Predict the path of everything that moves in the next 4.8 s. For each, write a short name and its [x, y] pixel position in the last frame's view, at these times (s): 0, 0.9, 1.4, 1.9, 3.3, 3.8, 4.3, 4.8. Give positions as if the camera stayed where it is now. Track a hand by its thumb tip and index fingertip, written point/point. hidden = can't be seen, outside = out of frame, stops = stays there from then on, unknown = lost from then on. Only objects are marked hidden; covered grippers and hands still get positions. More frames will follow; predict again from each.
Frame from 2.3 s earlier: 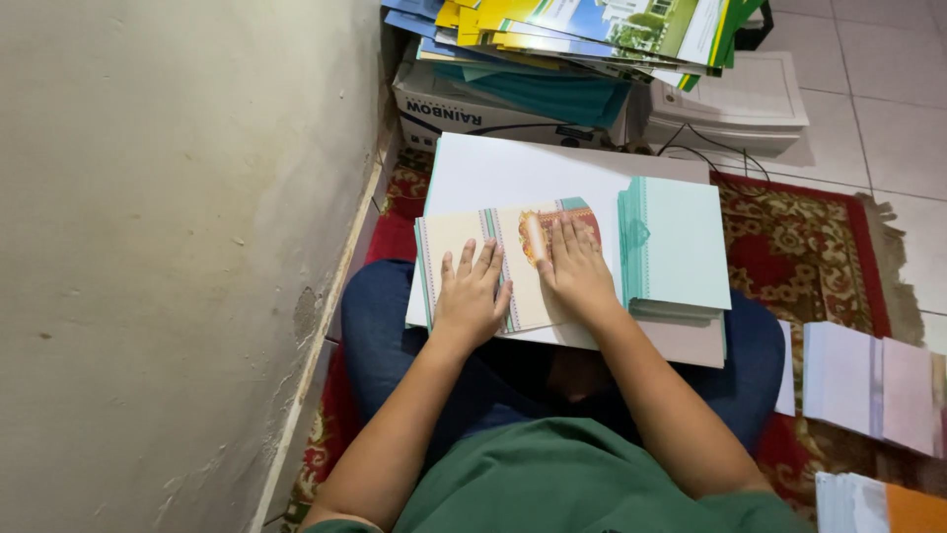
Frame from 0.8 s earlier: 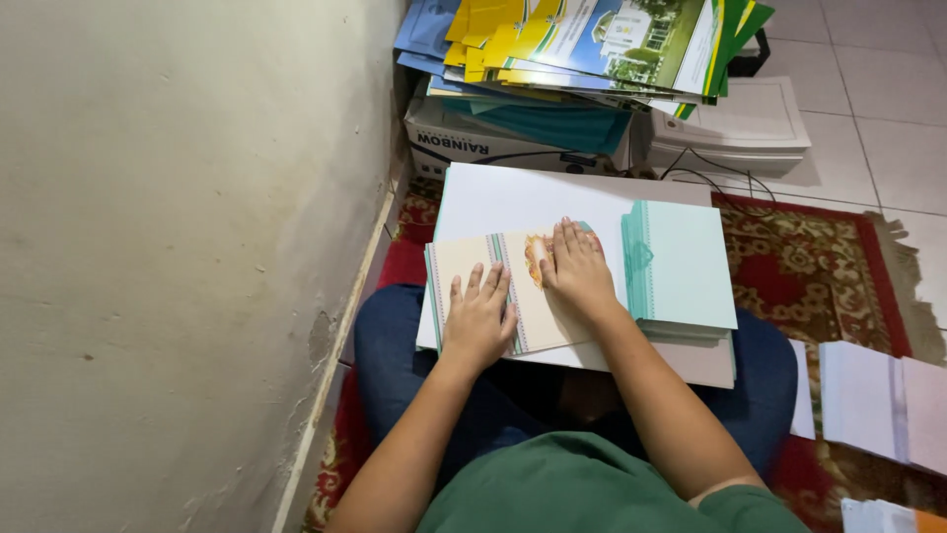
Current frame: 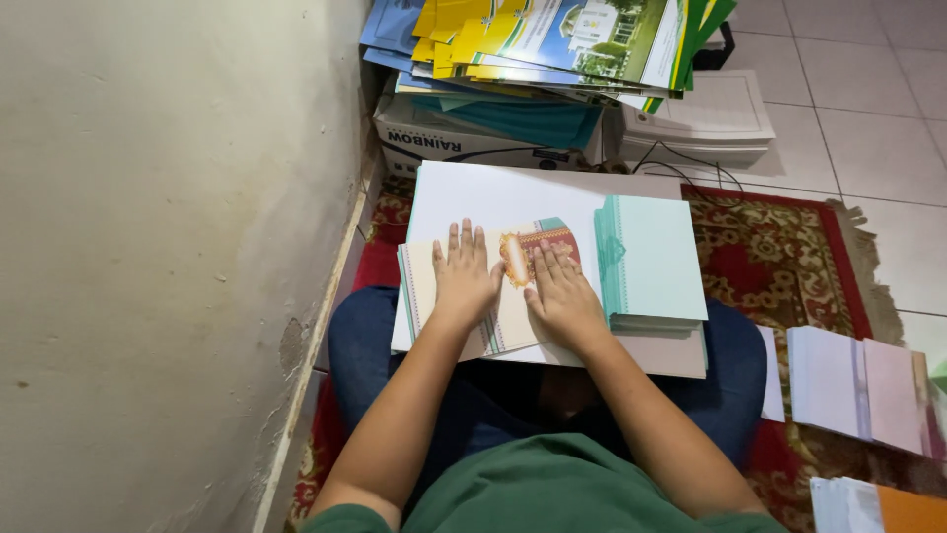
cream and teal invitation card: [653, 258] [653, 258] [653, 258] [653, 258] [653, 258] [653, 258] [647, 257] [601, 249]
left hand: [504, 262]/[478, 231] [502, 297]/[486, 262] [491, 264]/[471, 235] [490, 265]/[470, 235] [491, 267]/[471, 237] [504, 306]/[494, 269] [505, 307]/[494, 271] [470, 286]/[482, 269]
right hand: [526, 292]/[535, 252] [523, 292]/[535, 252] [518, 286]/[533, 248] [518, 285]/[533, 247] [519, 296]/[534, 255] [536, 281]/[536, 266] [599, 277]/[626, 252] [688, 237]/[670, 212]

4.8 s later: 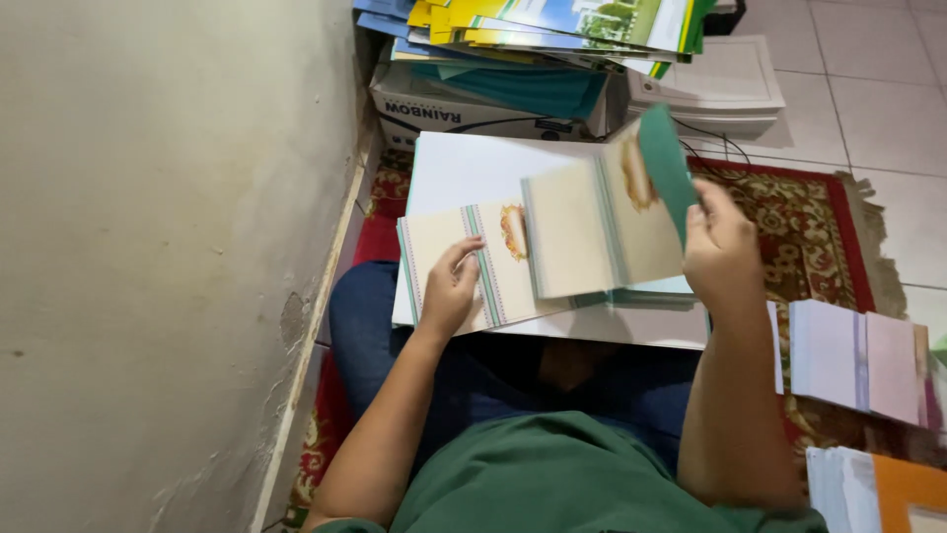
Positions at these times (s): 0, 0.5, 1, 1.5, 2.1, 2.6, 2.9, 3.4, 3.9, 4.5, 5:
cream and teal invitation card: [610, 219] [493, 261] stops
left hand: [475, 259]/[486, 241] [472, 253]/[474, 232] [484, 259]/[479, 234] [488, 265]/[484, 236] stops
right hand: [701, 205]/[682, 179] [571, 248]/[564, 223] [570, 259]/[562, 234] [565, 259]/[558, 234] [574, 289]/[579, 225] [562, 292]/[563, 275] [525, 251]/[538, 215] [518, 241]/[535, 207] [523, 255]/[539, 217] [527, 274]/[545, 234] [517, 239]/[537, 204]

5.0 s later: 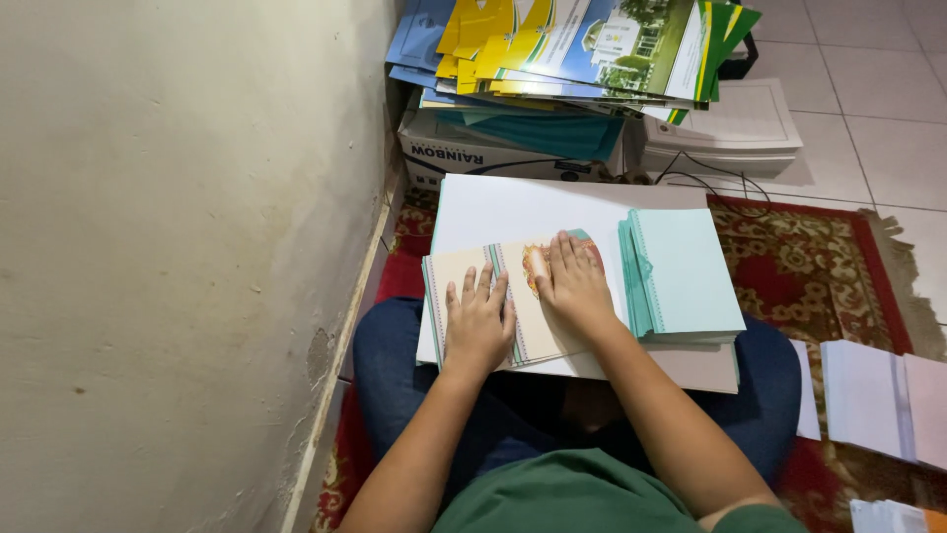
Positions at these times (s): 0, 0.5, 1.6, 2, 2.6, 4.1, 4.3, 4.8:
left hand: [511, 303]/[506, 273] [529, 322]/[516, 286] [534, 308]/[511, 272] stops
right hand: [535, 277]/[554, 243] [545, 299]/[558, 260] [534, 264]/[553, 232] [549, 313]/[563, 271] [541, 294]/[556, 256] [627, 291]/[635, 273] [635, 297]/[664, 278] [641, 287]/[667, 282]

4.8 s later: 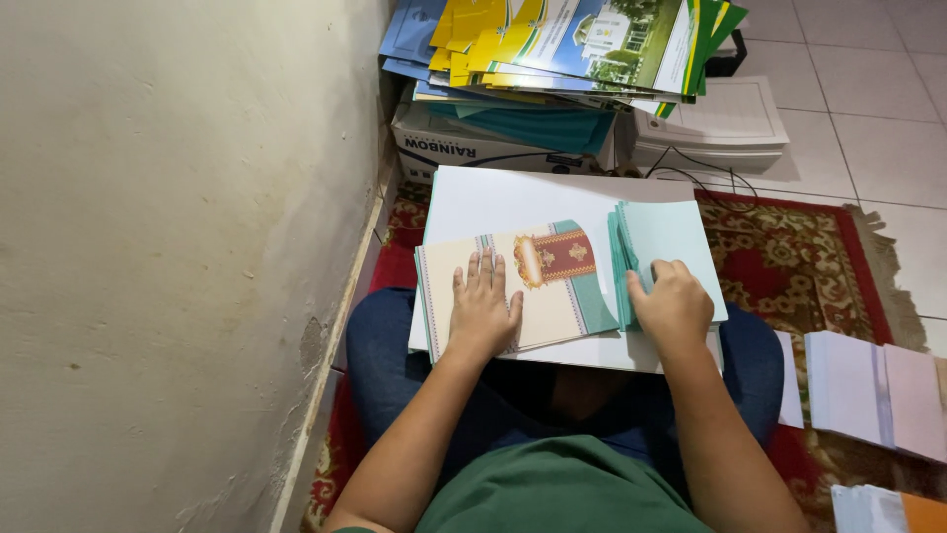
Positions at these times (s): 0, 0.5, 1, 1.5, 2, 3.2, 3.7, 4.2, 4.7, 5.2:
cream and teal invitation card: [670, 259] [611, 234] [506, 288] [499, 293] [505, 292] stops
left hand: [521, 295]/[500, 260] [504, 289]/[501, 268] [492, 283]/[479, 248] [510, 297]/[505, 263] [520, 300]/[514, 267] [523, 300]/[521, 267] [523, 304]/[518, 267] [523, 299]/[510, 262] [523, 296]/[500, 259] [520, 296]/[499, 258]
right hand: [628, 277]/[654, 272] [677, 255]/[663, 245] [568, 278]/[564, 258] [555, 305]/[565, 260] [591, 299]/[587, 255] [544, 290]/[547, 254] [533, 286]/[547, 248] [538, 295]/[553, 256] [539, 275]/[558, 242] [530, 266]/[555, 232]

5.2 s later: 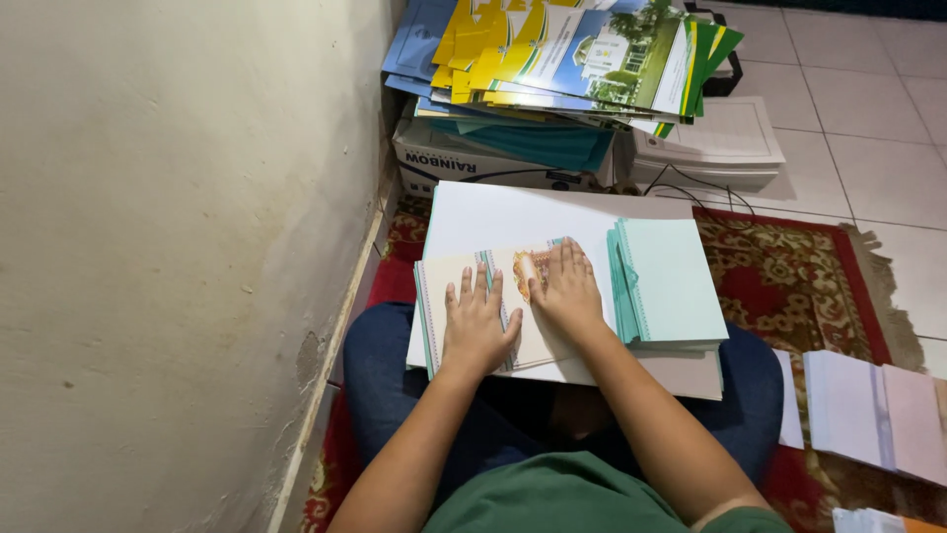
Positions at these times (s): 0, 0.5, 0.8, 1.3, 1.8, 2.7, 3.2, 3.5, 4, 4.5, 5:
left hand: [520, 311]/[499, 273] [517, 309]/[495, 272] [517, 309]/[497, 273] [522, 291]/[494, 260] [521, 303]/[495, 268] stops
right hand: [529, 282]/[554, 247] [535, 309]/[558, 270] [536, 310]/[559, 271] [538, 310]/[560, 270] [537, 311]/[559, 271] [533, 301]/[556, 265] [538, 314]/[560, 274] [539, 307]/[560, 270] [536, 301]/[556, 265] [529, 275]/[550, 242] [540, 316]/[562, 277]

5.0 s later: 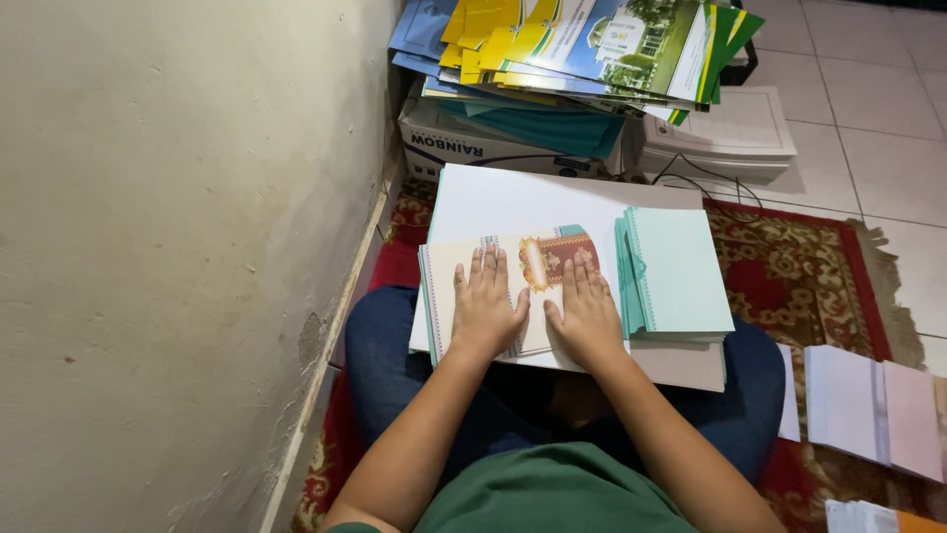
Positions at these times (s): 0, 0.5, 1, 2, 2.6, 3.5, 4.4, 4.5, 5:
right hand: [544, 304]/[568, 265] [533, 266]/[558, 232] [546, 300]/[569, 263] [542, 291]/[561, 252] [542, 291]/[561, 252] [543, 291]/[561, 253] [544, 290]/[561, 253] [543, 290]/[561, 253] [531, 262]/[554, 230]

